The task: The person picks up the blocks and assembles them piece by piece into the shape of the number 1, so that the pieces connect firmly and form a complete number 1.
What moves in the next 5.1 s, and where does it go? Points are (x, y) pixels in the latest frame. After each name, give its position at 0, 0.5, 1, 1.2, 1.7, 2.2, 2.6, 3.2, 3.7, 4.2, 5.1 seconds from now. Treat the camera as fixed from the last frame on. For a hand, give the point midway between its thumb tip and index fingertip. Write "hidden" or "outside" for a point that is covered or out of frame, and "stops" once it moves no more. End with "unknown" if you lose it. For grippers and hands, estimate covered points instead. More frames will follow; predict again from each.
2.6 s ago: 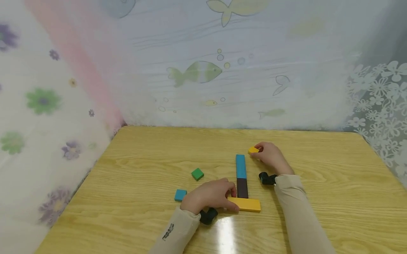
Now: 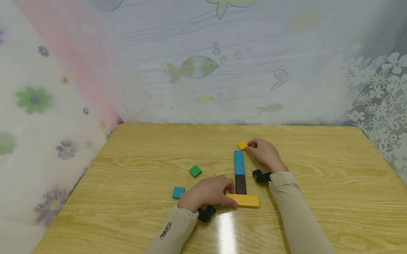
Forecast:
left hand: (233, 200) (232, 200) (233, 200) (233, 200) (232, 200) (233, 200) (233, 200) (233, 198) (233, 198) (226, 185) (200, 174)

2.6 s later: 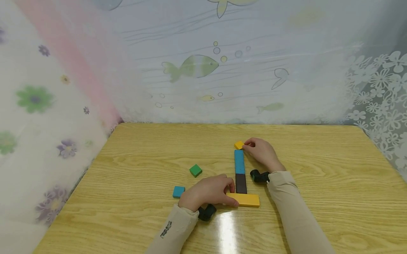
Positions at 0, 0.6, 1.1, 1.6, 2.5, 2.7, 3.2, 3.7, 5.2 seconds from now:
small green square block: (196, 170) (196, 170) (196, 170) (196, 170) (197, 170) (197, 171) (199, 171) (200, 172) (203, 166)
left hand: (233, 199) (234, 198) (234, 197) (227, 184) (200, 173) (200, 174) (200, 173) (201, 174) (204, 167)

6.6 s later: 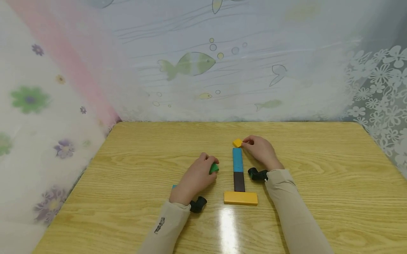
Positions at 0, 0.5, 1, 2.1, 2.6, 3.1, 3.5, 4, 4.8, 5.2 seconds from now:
small green square block: (214, 168) (218, 169) (218, 169) (219, 154) (224, 148) (227, 146) stops
left hand: (215, 167) (220, 169) (217, 168) (218, 153) (224, 147) (225, 144) stops

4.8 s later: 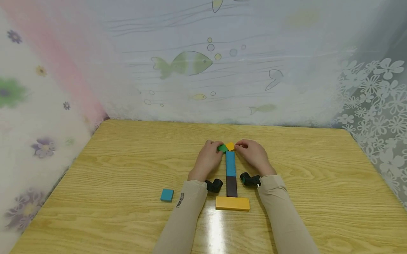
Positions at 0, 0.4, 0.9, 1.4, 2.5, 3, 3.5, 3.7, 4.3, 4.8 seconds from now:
left hand: (221, 147) (222, 147) (222, 147) (223, 147) (222, 152) (214, 153) (206, 153) (203, 153) (193, 154) (188, 153)

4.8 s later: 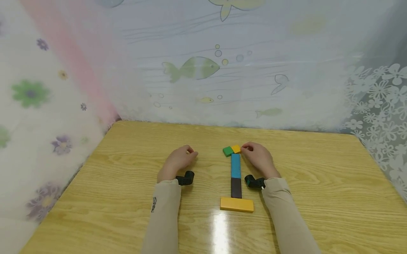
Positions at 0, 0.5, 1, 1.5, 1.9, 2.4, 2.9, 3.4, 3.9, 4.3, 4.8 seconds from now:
small blue square block: (174, 193) (174, 193) (174, 193) (174, 193) (176, 197) (179, 197) (189, 193) (193, 189) (196, 187) (198, 185) (200, 180)
left hand: (194, 154) (189, 154) (182, 168) (180, 182) (183, 189) (184, 190) (191, 187) (194, 187) (197, 188) (199, 186) (201, 181)

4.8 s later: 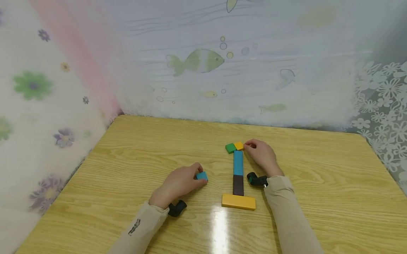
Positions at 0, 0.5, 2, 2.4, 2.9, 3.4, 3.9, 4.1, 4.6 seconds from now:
small blue square block: (202, 176) (203, 175) (205, 171) (204, 171) (204, 171) (205, 170) (205, 169) stops
left hand: (203, 178) (205, 176) (203, 172) (202, 172) (202, 171) (202, 171) (203, 170) stops

